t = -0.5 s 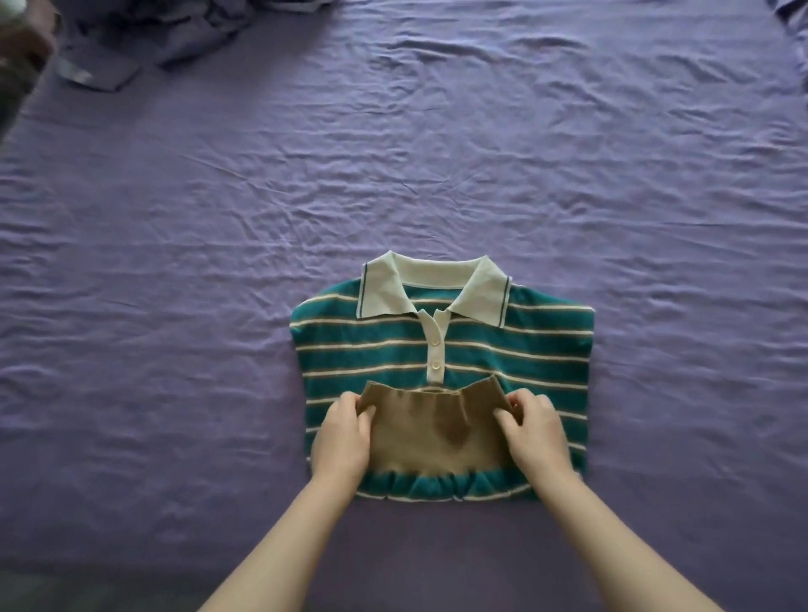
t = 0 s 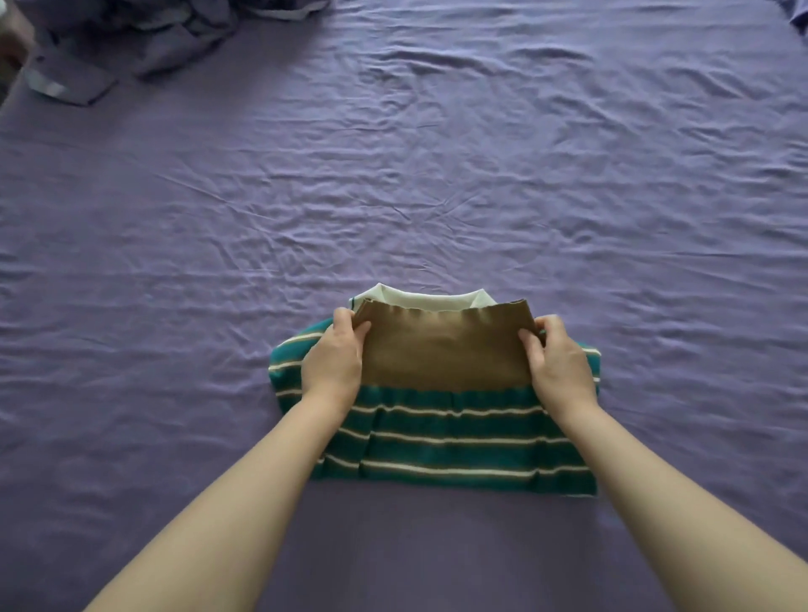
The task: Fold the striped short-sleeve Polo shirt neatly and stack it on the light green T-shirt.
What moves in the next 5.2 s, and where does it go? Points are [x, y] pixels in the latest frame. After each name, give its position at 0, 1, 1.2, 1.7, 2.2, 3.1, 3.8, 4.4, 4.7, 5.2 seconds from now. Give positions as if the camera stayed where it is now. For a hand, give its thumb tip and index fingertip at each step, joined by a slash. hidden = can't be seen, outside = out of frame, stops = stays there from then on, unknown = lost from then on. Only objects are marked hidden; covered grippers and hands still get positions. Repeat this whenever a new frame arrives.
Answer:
green striped polo shirt: [442, 394] [421, 393] [420, 395] [406, 393] [368, 380] [361, 385] [466, 404] hidden hidden hidden
left hand: [362, 317]/[352, 327] [512, 465]/[520, 430] [530, 437]/[524, 416] [529, 347]/[526, 362] [357, 335]/[365, 335] [334, 365]/[308, 388] [389, 329]/[401, 339] unknown
right hand: [524, 326]/[526, 331] [549, 442]/[610, 409] [551, 434]/[581, 400] [498, 428]/[531, 347] [332, 434]/[345, 368] [389, 378]/[419, 381] [526, 406]/[527, 377] unknown

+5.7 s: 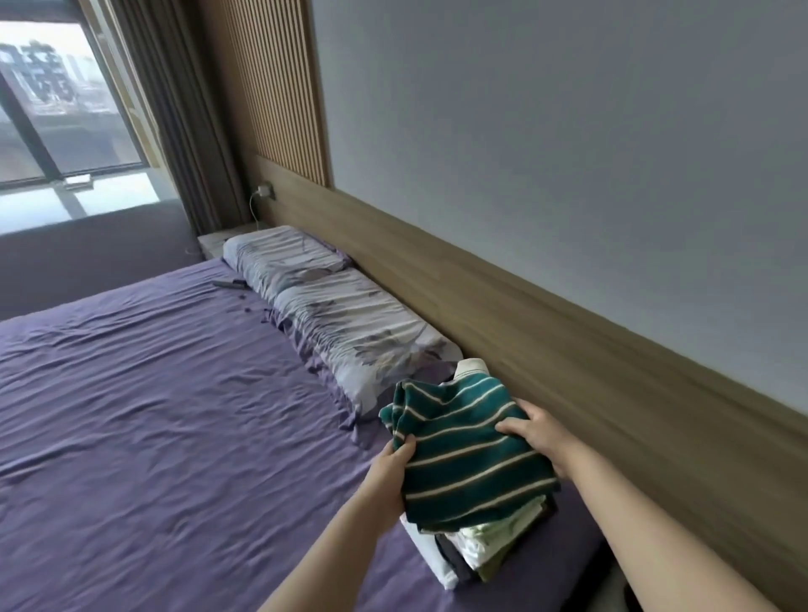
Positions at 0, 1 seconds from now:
green striped polo shirt: [470, 448] [479, 466]
left hand: [416, 441]/[422, 438] [443, 487]/[440, 481]
right hand: [495, 423]/[490, 403] [515, 448]/[501, 431]

